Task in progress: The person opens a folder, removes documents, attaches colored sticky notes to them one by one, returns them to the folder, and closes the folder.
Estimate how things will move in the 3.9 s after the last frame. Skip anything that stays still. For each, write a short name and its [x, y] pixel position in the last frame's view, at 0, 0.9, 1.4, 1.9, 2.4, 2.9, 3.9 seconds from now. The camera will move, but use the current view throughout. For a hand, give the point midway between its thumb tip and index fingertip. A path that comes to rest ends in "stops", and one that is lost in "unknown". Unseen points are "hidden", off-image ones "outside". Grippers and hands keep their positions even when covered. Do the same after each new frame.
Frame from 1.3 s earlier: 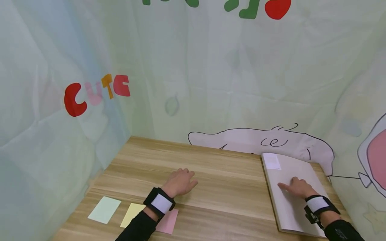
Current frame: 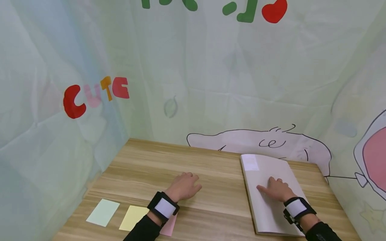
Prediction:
white folder with metal clip: [271, 192] [259, 191] [252, 191] [245, 189] [237, 187] [233, 186] [230, 183]
left hand: [192, 180] [195, 183] [198, 185] [197, 186] [203, 192] [211, 202] [211, 205]
right hand: [256, 183] [242, 183] [236, 182] [229, 182] [221, 180] [216, 178] [215, 176]

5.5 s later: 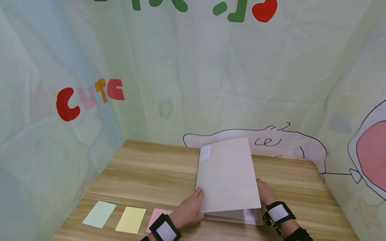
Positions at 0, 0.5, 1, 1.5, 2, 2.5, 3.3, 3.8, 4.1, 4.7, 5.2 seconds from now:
white folder with metal clip: [228, 181] [226, 179] [221, 179] [213, 177] [200, 179] [193, 177] stops
left hand: [195, 200] [192, 197] [189, 196] [188, 193] [179, 192] [160, 183] [133, 173] [136, 179] [144, 186] [166, 182] [180, 177]

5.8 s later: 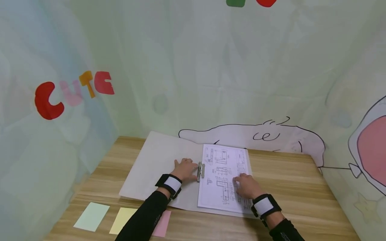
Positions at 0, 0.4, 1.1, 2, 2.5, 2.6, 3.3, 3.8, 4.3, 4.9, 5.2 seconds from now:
left hand: [191, 172] [192, 173] [191, 177] [192, 176] [193, 172] [193, 171] [197, 159] [197, 153] [196, 155] [196, 158] [196, 159]

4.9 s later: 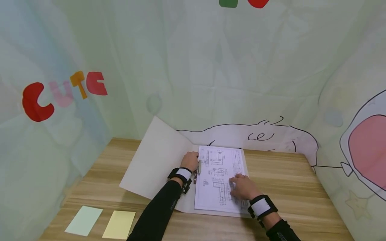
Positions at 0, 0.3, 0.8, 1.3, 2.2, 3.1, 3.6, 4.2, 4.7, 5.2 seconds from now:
left hand: [191, 159] [191, 160] [189, 170] [185, 198] [166, 217] [172, 187] [168, 190] [164, 190] [157, 190] [151, 190]

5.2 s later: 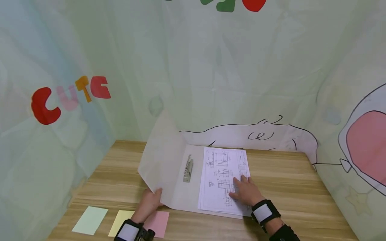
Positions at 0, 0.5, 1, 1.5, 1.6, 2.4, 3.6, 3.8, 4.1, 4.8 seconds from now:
white folder with metal clip: [179, 172] [171, 172] [161, 171] [149, 171] [147, 171] [132, 168] [118, 166] [118, 166] [115, 166] [114, 165]
left hand: [154, 189] [144, 189] [134, 190] [120, 187] [118, 187] [100, 181] [80, 182] [79, 183] [76, 184] [104, 198]

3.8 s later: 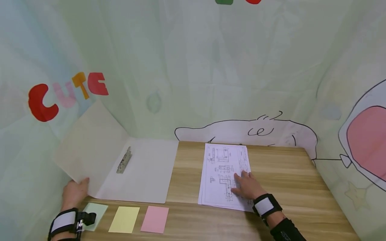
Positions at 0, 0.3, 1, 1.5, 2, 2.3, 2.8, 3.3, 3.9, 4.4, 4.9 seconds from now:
pink sticky note pad: [155, 220] [155, 220] [155, 220] [155, 220] [155, 220] [161, 219] [165, 215] [191, 194] [208, 182] [210, 178] [212, 175]
left hand: [79, 180] [76, 181] [104, 195] [153, 211] [156, 211] [155, 211] [159, 204] [184, 183] [200, 171] [200, 167] [204, 169]
right hand: [225, 181] [225, 181] [226, 181] [225, 179] [229, 181] [230, 183] [230, 184] [216, 180] [205, 174] stops

